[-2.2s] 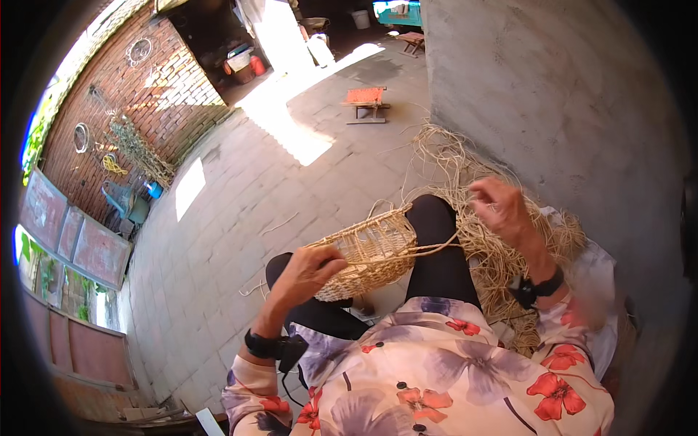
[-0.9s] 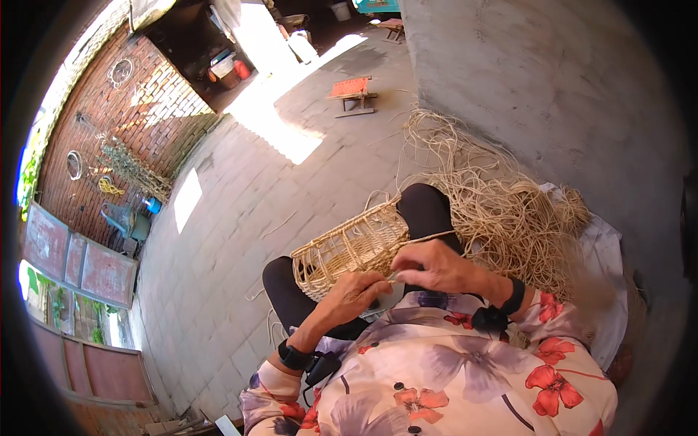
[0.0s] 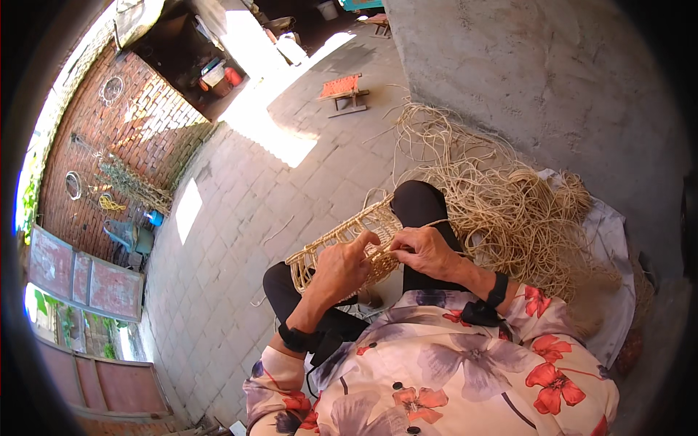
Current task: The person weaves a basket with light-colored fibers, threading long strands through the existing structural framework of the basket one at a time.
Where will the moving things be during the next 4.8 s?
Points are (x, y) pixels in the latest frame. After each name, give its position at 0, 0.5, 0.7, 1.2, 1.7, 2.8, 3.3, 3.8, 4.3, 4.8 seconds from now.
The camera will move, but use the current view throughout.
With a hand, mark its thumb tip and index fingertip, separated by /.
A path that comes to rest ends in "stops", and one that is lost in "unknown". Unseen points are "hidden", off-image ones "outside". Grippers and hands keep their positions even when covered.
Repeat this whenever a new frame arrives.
woven fiber basket: (347, 249) (344, 249) (343, 250) (344, 256) (328, 257) (345, 252) (346, 253) (346, 253) (344, 251) (343, 257)
long fiber weaving strand: (386, 251) (375, 255) (375, 256) (424, 232) (418, 236) (375, 260) (370, 263) (370, 263) (371, 263) (414, 238)
left hand: (365, 260)/(371, 244) (366, 258)/(373, 236) (367, 259)/(376, 237) (363, 252)/(375, 234) (351, 273)/(353, 271) (355, 272)/(351, 269) (356, 274)/(356, 273) (359, 274)/(356, 272) (360, 271)/(355, 263) (348, 264)/(357, 254)
right hand: (394, 254)/(395, 249) (381, 259)/(384, 253) (382, 259)/(384, 252) (373, 265)/(375, 259) (336, 265)/(337, 260) (389, 259)/(386, 257) (380, 266)/(380, 261) (381, 266)/(383, 261) (380, 269)/(382, 265) (364, 274)/(367, 270)

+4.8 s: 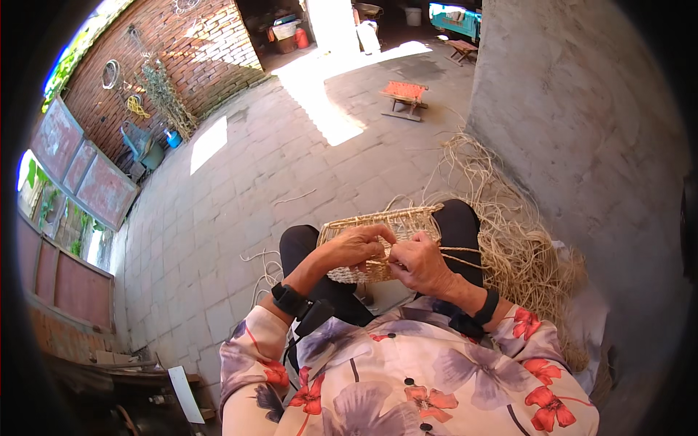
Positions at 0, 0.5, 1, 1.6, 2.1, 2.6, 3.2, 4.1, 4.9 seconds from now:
woven fiber basket: (380, 242) (375, 245) (374, 248) (372, 244) (373, 244) (371, 242) (378, 241) (365, 253) (366, 249)
long fiber weaving strand: (452, 250) (454, 248) (455, 252) (373, 260) (373, 263) (444, 252) (448, 250) (459, 240) (449, 242)
left hand: (383, 250)/(392, 244) (390, 244)/(398, 243) (364, 259)/(369, 248) (355, 266)/(354, 258) (355, 270)/(356, 264) (353, 254)/(362, 241) (362, 248)/(378, 240) (372, 234)/(390, 230) (375, 235)/(395, 229)
right hand: (393, 265)/(397, 262) (387, 267)/(392, 263) (352, 246)/(353, 239) (388, 261)/(392, 260) (392, 266)/(397, 266) (373, 269)/(377, 264) (377, 267)/(381, 262) (391, 247)/(394, 243) (376, 263)/(370, 257)

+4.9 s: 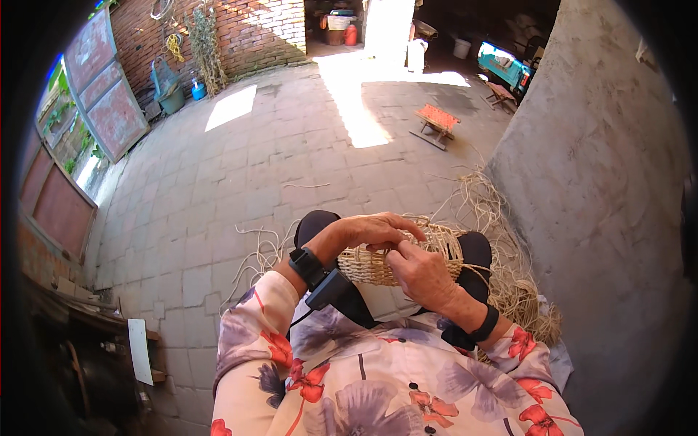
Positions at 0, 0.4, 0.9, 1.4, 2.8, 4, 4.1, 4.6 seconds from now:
woven fiber basket: (393, 253) (391, 254) (397, 248) (404, 247) (412, 251) (409, 250) (413, 249) (408, 251)
long fiber weaving strand: (471, 266) (471, 266) (388, 258) (430, 258) (475, 255) (474, 257) (466, 267) (329, 234)
left hand: (405, 242)/(422, 242) (403, 242)/(422, 240) (371, 261)/(370, 255) (399, 257)/(400, 250) (375, 260)/(367, 256) (356, 256)/(350, 251) (367, 257)/(360, 255) (272, 221)/(268, 228)
right hand: (399, 268)/(396, 262) (396, 269)/(397, 258) (404, 261)/(410, 257) (415, 291)/(418, 286) (455, 269)/(458, 264) (464, 255)/(455, 257) (463, 254)/(456, 256) (459, 266)/(459, 260)

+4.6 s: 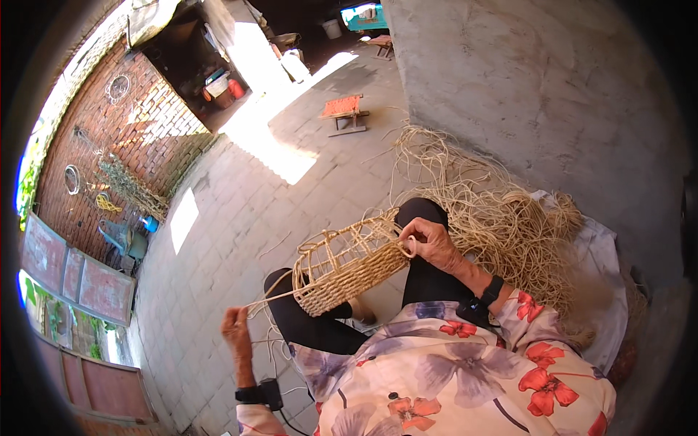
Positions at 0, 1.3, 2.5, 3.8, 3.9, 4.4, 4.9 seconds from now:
woven fiber basket: (351, 265) (344, 268) (334, 268) (334, 268) (334, 268) (345, 253) (344, 256)
long fiber weaving strand: (278, 296) (298, 320) (301, 324) (395, 314) (394, 295) (407, 264) (408, 272)
left hand: (241, 310)/(243, 317) (295, 248)/(308, 257) (303, 244)/(304, 210) (249, 387)/(250, 384) (233, 365)/(233, 363) (351, 265)/(348, 259) (366, 274)/(367, 272)
right hand: (407, 244)/(404, 239) (336, 195)/(344, 199) (303, 242)/(303, 239) (427, 263)/(423, 262) (436, 232)/(434, 231) (385, 235)/(383, 231) (388, 233)/(387, 229)

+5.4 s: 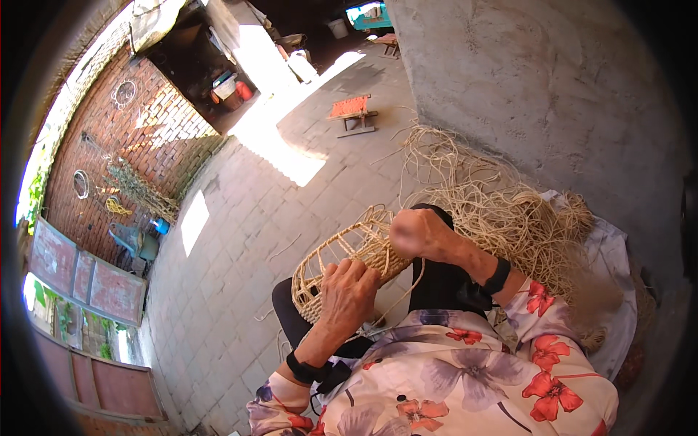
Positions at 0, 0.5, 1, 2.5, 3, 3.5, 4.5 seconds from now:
woven fiber basket: (351, 264) (352, 271) (352, 271) (338, 278) (346, 272) (345, 275) (332, 279)
long fiber weaving strand: (416, 281) (411, 286) (408, 286) (334, 313) (357, 289) (370, 328) (340, 341)
left hand: (375, 283)/(372, 282) (353, 241)/(363, 231) (365, 246)/(378, 235) (337, 254)/(348, 254) (332, 255)/(339, 247) (342, 257)/(356, 243) (339, 274)/(349, 272)
right hand: (397, 238)/(398, 233) (389, 243)/(389, 237) (393, 251)/(393, 244) (353, 267)/(348, 255) (388, 248)/(387, 245) (368, 264)/(362, 258) (325, 277)/(325, 272)

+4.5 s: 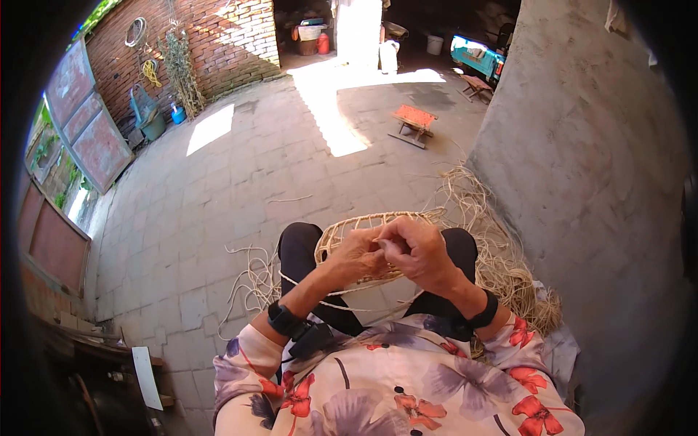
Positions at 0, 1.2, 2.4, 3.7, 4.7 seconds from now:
long fiber weaving strand: (360, 308) (363, 292) (331, 236) (236, 281) (298, 271)
left hand: (393, 246)/(398, 249) (378, 236)/(391, 232) (263, 217)/(269, 227) (162, 303)/(158, 304) (328, 223)/(330, 229)
right hand: (385, 241)/(389, 236) (386, 251)/(387, 246) (446, 218)/(447, 212) (467, 242)/(464, 243) (443, 248)/(447, 242)

